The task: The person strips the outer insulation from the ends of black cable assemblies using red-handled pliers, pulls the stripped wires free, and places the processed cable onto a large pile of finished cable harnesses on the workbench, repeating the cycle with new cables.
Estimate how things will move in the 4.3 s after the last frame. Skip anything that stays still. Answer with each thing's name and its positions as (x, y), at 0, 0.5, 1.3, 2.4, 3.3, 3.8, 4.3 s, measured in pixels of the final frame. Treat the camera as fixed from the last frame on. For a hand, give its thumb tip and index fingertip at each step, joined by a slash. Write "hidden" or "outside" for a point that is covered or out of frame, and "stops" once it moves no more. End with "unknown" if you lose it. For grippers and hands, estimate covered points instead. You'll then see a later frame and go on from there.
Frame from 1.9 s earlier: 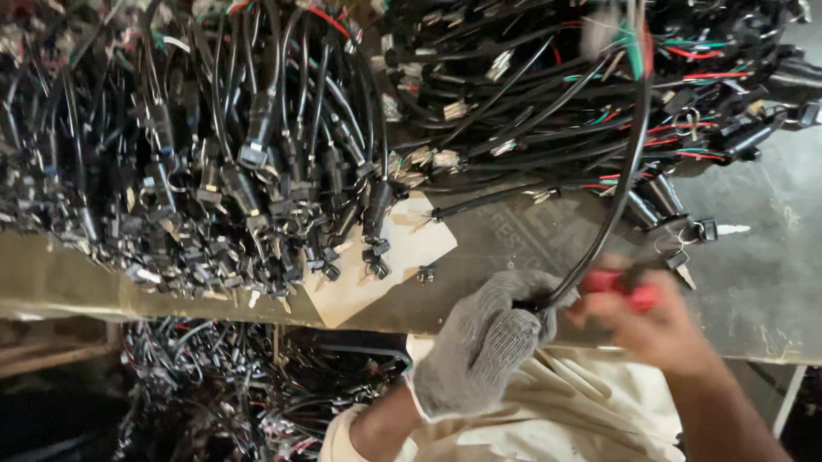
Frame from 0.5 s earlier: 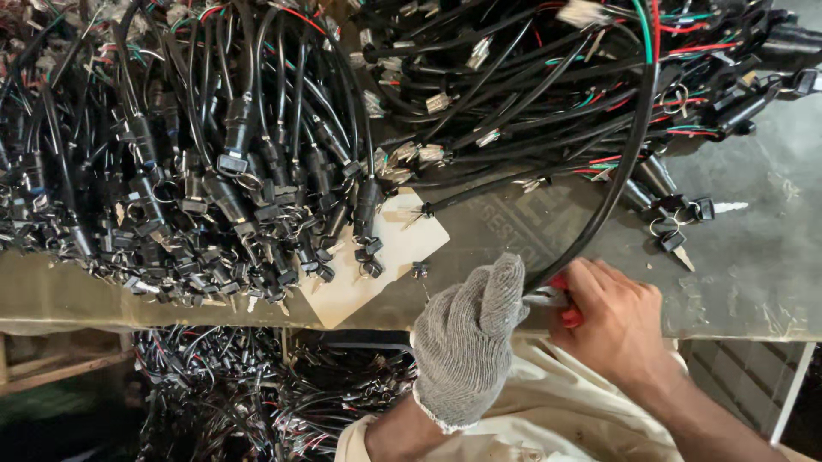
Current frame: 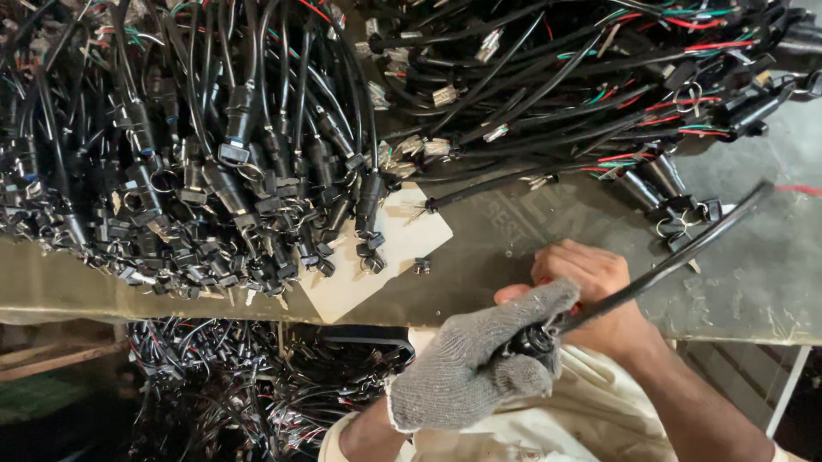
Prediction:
red-handled pliers: (565, 302) (553, 232) stops
black cable with ignition switch: (629, 290) (307, 145) hidden hidden hidden hidden hidden
black cable with ignition switch: hidden hidden (576, 172) (520, 293) (579, 251) (477, 296) (467, 292)
left hand: (542, 370)/(555, 293) (303, 207)/(265, 146) (577, 307)/(572, 231) (501, 299)/(522, 269) (535, 307)/(567, 317) (536, 308)/(526, 274) (545, 311)/(535, 281)
right hand: (508, 304)/(551, 286) (533, 227)/(561, 168) (642, 243)/(619, 239) (538, 319)/(566, 310) (748, 223)/(588, 205) (548, 307)/(554, 250) (555, 309)/(548, 270)

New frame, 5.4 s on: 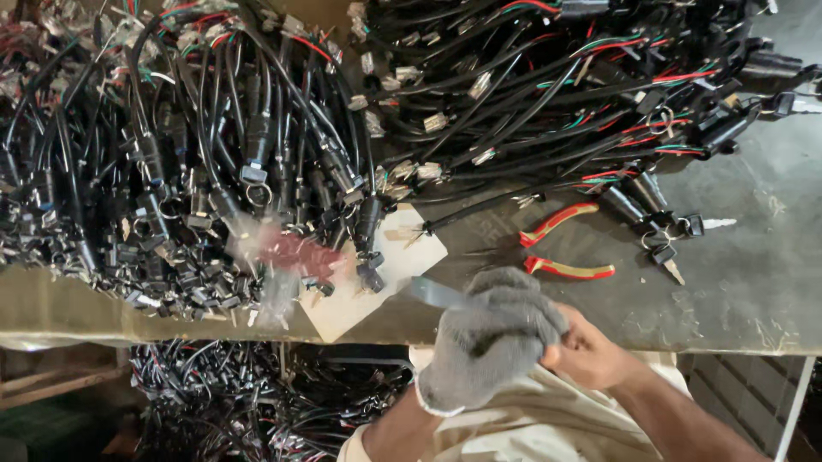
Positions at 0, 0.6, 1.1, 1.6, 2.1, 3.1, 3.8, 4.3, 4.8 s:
red-handled pliers: (546, 248) (540, 256) (556, 286) (549, 286) (559, 313) (536, 282) (547, 250) stops
black cable with ignition switch: (456, 302) (475, 197) (598, 259) (582, 233) (598, 242) (521, 265) hidden hidden hidden
black cable with ignition switch: hidden hidden hidden hidden hidden hidden (658, 86) (665, 148) (672, 221)
left hand: (540, 351)/(545, 337) (466, 284)/(470, 268) (516, 334)/(525, 282) (531, 348)/(496, 267) (524, 331)/(499, 284) (479, 324)/(469, 262) (535, 442)/(542, 380) outside/(506, 433) (351, 318)/(369, 305)
right hand: (546, 355)/(508, 319) (540, 281)/(554, 235) (555, 302)/(551, 272) (557, 303)/(541, 272) (553, 318)/(559, 295) (551, 285)/(550, 261) (646, 105)/(656, 82) unknown

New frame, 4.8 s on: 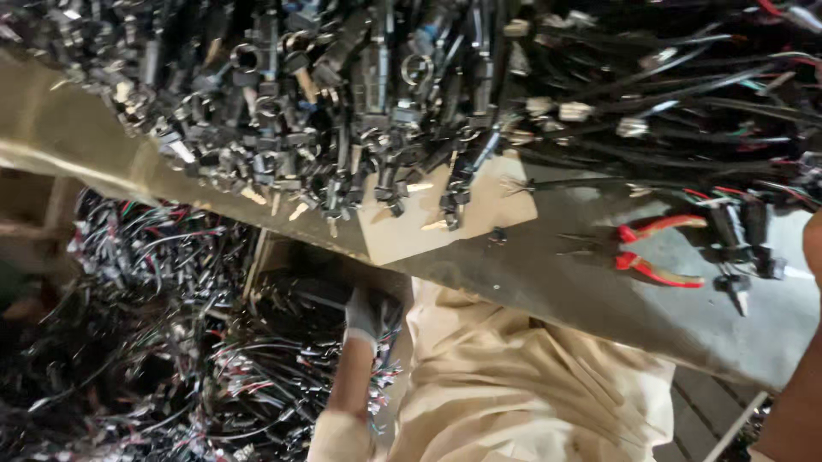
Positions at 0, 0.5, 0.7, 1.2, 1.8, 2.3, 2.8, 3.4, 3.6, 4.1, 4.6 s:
black cable with ignition switch: (777, 262) (770, 341) (620, 335) (552, 345) (574, 302) (723, 426) (557, 244) (523, 303) (528, 293) (529, 277) (538, 262)
left hand: (357, 259)/(378, 253) (424, 288)/(414, 288) (493, 383)/(485, 331) (562, 325)/(571, 312) (583, 301)/(597, 281) (687, 409)/(672, 391) (596, 309)/(607, 289) (607, 326)/(595, 303) (610, 316)/(596, 294) (609, 310)/(609, 268) (615, 343)/(635, 306)

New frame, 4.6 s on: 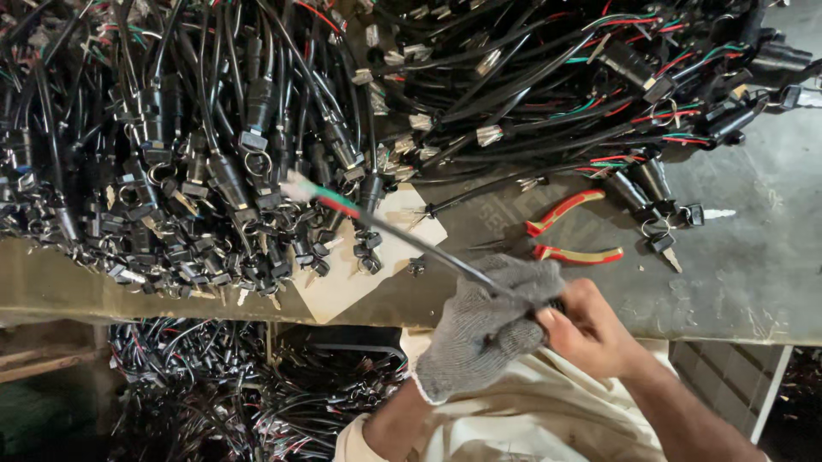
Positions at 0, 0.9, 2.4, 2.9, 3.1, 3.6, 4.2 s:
red-handled pliers: (552, 239) (545, 244) (554, 300) (543, 318) (553, 310) (528, 265) (545, 245)
black cable with ignition switch: (469, 272) (477, 197) (573, 214) (589, 218) (593, 237) (542, 216) (230, 79)
left hand: (544, 337)/(553, 296) (488, 285)/(495, 261) (521, 326)/(492, 274) (523, 327)/(497, 269) (527, 353)/(518, 279) (477, 310)/(455, 253) (498, 253)/(471, 190)
right hand: (542, 317)/(522, 310) (543, 282)/(558, 223) (556, 313)/(561, 288) (528, 333)/(546, 299) (531, 315)/(544, 294) (515, 288)/(534, 244) (630, 20)/(646, 22)

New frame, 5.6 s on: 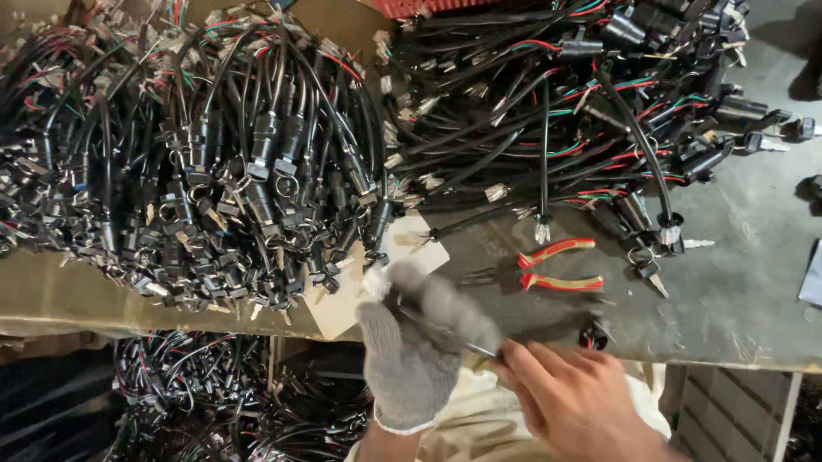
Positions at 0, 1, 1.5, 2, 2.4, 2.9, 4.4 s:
red-handled pliers: (541, 269) (541, 269) (541, 269) (541, 269) (541, 269) (541, 269) (609, 286)
black cable with ignition switch: (495, 355) (532, 300) (465, 314) (446, 312) (442, 306) (460, 290) (555, 249)
left hand: (408, 307)/(452, 303) (541, 336)/(538, 314) (510, 328)/(499, 298) (532, 341)/(511, 309) (519, 326)/(501, 297) (535, 341)/(524, 307) (506, 331)/(518, 311)
right hand: (521, 385)/(523, 362) (648, 304)/(647, 224) (544, 331)/(533, 298) (543, 342)/(532, 304) (532, 334)/(525, 294) (531, 340)/(523, 328) (593, 311)/(584, 301)

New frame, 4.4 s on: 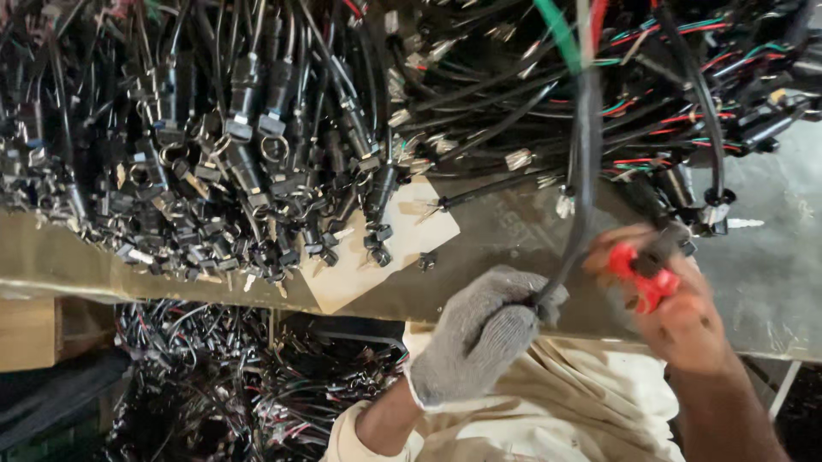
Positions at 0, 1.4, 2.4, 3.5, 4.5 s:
red-handled pliers: (645, 269) (574, 316) (574, 313) (589, 255) (589, 255)
black cable with ignition switch: (584, 225) (601, 225) (622, 247) hidden hidden
black cable with round cap and white connector: (703, 96) (703, 96) (703, 96) hidden (608, 265)
left hand: (522, 315)/(536, 292) (532, 329)/(516, 283) (536, 353)/(537, 282) (526, 286)/(513, 228) (562, 223)/(546, 158)
right hand: (620, 294)/(609, 281) (569, 325)/(579, 295) (538, 309)/(551, 285) (754, 157)/(758, 134) (637, 281)/(620, 256)

